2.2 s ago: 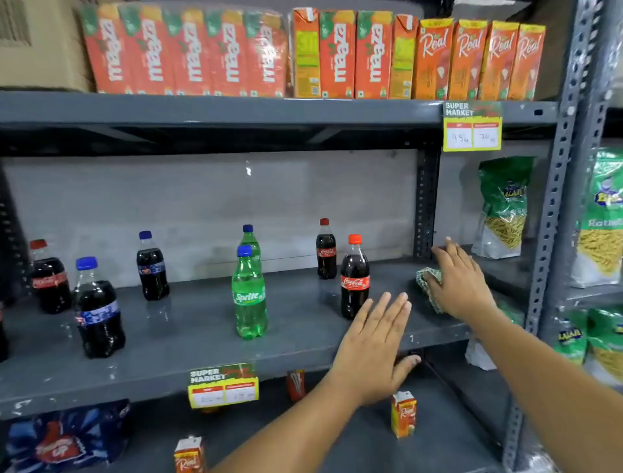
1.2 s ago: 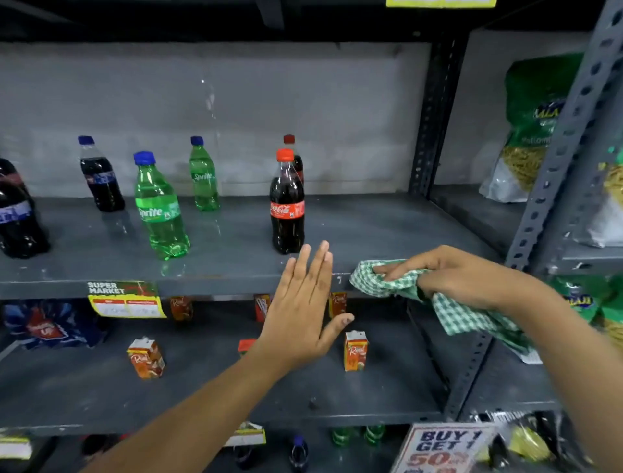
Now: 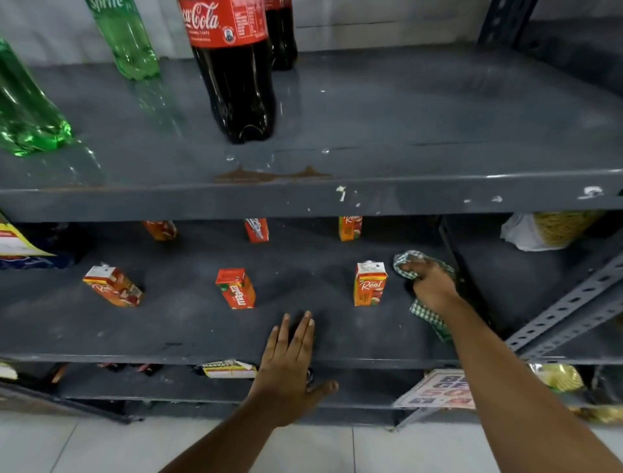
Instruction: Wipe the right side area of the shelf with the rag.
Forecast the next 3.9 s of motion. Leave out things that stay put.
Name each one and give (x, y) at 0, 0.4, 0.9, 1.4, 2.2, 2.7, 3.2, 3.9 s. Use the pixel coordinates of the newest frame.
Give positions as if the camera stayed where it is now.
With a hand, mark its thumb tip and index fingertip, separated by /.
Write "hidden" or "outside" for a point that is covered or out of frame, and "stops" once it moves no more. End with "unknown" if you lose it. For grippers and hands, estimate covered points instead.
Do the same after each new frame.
green checkered rag: (421, 288) (394, 340) (406, 336) (317, 366) (293, 331) (338, 338) (211, 395) (203, 352)
left hand: (337, 381)/(310, 318) (335, 386)/(306, 320) (293, 389)/(268, 341) (261, 388)/(237, 342) (249, 397)/(220, 347) (238, 395)/(208, 347) (165, 406)/(142, 351) (114, 392)/(91, 340)
right hand: (420, 288)/(398, 269) (396, 358)/(370, 325) (403, 363)/(408, 323) (324, 344)/(318, 306) (291, 337)/(272, 309) (327, 358)/(324, 316) (215, 375)/(189, 351) (201, 348)/(208, 316)

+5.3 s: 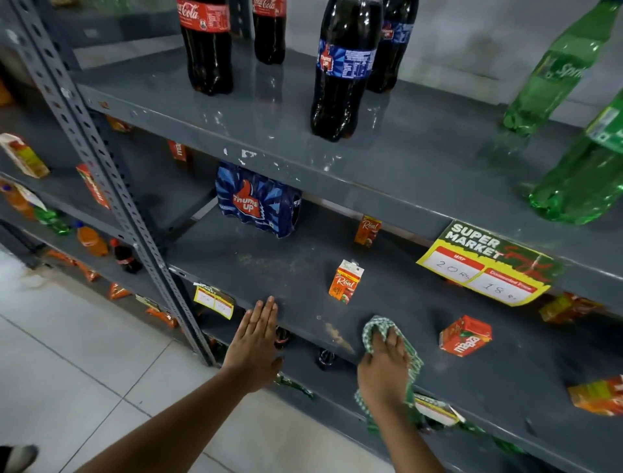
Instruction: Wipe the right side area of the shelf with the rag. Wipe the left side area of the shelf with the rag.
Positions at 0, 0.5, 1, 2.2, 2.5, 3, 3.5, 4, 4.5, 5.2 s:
green checkered rag: (389, 346) (339, 330) (268, 236) (343, 281) (358, 289) (320, 291) (311, 334) (340, 286) (332, 303) (403, 263)
left hand: (286, 351)/(270, 304) (274, 341)/(259, 294) (246, 327)/(242, 278) (269, 281)/(264, 252) (267, 278)/(263, 250) (277, 284)/(273, 253) (290, 286)/(286, 258) (293, 286)/(288, 256) (291, 284)/(290, 258) (340, 308)/(329, 271)
right hand: (371, 360)/(377, 336) (318, 353)/(329, 323) (289, 243)/(262, 223) (340, 262)/(329, 253) (350, 256)/(354, 249) (324, 305)/(305, 285) (343, 358)/(294, 329) (347, 257)/(351, 249) (324, 323)/(313, 294) (409, 270)/(402, 259)

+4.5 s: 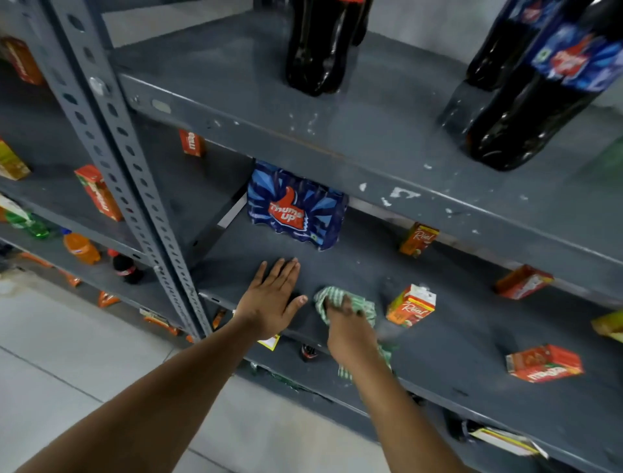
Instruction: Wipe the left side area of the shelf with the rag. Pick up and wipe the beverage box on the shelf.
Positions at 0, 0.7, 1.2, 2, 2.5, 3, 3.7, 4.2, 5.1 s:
green checkered rag: (349, 310) (420, 258) (411, 272) (376, 323) (430, 325) (454, 289) (455, 391) (479, 359) (507, 411)
small orange Real juice carton: (411, 305) (411, 305) (411, 305) (346, 268) (397, 296) (401, 299) (406, 308) (410, 306) (416, 308)
left hand: (303, 295)/(295, 262) (360, 316)/(341, 274) (389, 314)/(376, 263) (337, 259)/(342, 250) (390, 296)/(389, 281) (392, 315)/(392, 290) (399, 325)/(396, 303) (404, 322)/(401, 307) (422, 374)/(427, 372)
right hand: (342, 333)/(325, 301) (429, 267)/(417, 254) (429, 292)/(417, 292) (372, 342)/(357, 313) (449, 300)/(445, 283) (451, 297)/(440, 281) (444, 412)/(411, 390) (468, 374)/(435, 342) (522, 456)/(500, 408)

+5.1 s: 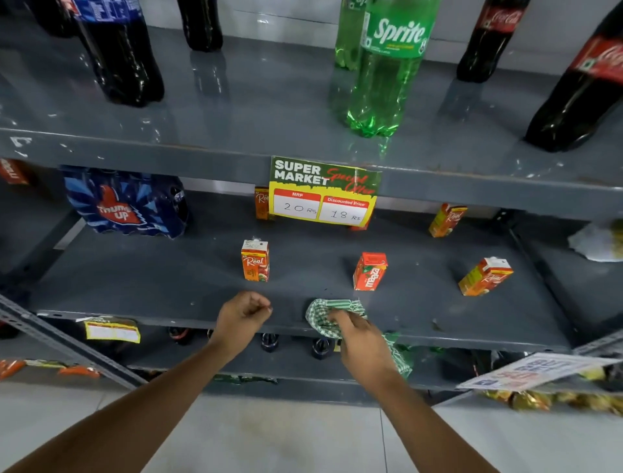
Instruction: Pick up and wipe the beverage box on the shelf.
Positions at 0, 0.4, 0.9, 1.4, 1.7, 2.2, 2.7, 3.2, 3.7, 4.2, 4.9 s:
green checkered rag: (336, 317) (342, 324) (314, 305) (386, 263) (414, 252) (391, 251) (418, 313) (448, 351) (455, 335) (451, 333) (451, 260)
small red Maaza carton: (370, 271) (370, 271) (332, 236) (331, 251) (356, 264) (354, 266) (363, 264) (374, 269) stops
small orange Real juice carton: (485, 277) (485, 277) (485, 277) (485, 277) (485, 277) (485, 277) (485, 277) (485, 277) (485, 277) (478, 277) (443, 242)
left hand: (267, 313)/(268, 309) (359, 275)/(355, 252) (325, 233)/(316, 224) (330, 250)/(323, 237) (354, 267)/(351, 252) (349, 278)/(344, 260) (359, 277)/(353, 258) (366, 304)/(349, 273) (386, 319)/(387, 323) (492, 277)/(484, 259) (454, 242)/(445, 229)
right hand: (351, 348)/(329, 316) (356, 360)/(336, 329) (326, 331)/(292, 315) (372, 275)/(375, 251) (415, 231)/(416, 223) (401, 265)/(380, 249) (431, 333)/(391, 309) (471, 357)/(425, 342) (478, 350)/(439, 340) (463, 363)/(440, 333) (445, 272)/(441, 242)

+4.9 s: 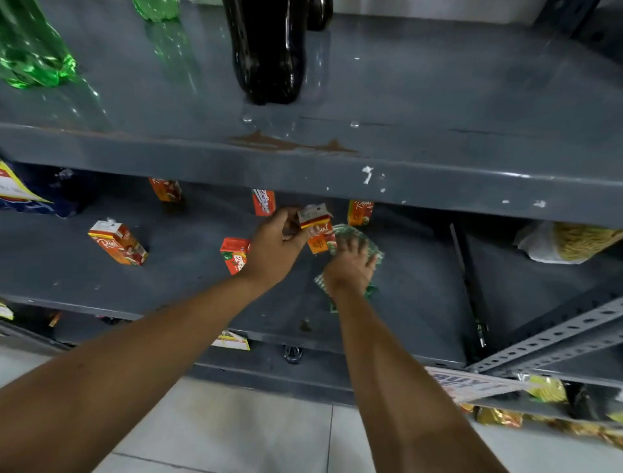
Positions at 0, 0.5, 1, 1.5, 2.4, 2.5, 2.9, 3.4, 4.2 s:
green checkered rag: (352, 252) (439, 247) (399, 230) (401, 300) (400, 350) (405, 404) (418, 303) (409, 338) hidden
small orange Real juice carton: (317, 229) (352, 267) (350, 269) (349, 272) (346, 269) (344, 271) (354, 274) (350, 266) hidden
left hand: (312, 229)/(306, 214) (347, 273)/(343, 257) (346, 287)/(343, 263) (346, 291)/(340, 267) (344, 289)/(340, 271) (343, 293)/(338, 275) (351, 299)/(344, 275) (335, 321)/(332, 288) (468, 224)/(455, 141)
right hand: (341, 265)/(344, 231) (443, 228)/(436, 211) (387, 229)/(379, 219) (409, 321)/(388, 304) (412, 381)/(376, 351) (423, 412)/(390, 388) (444, 344)/(419, 298) (449, 367)/(407, 330) unknown

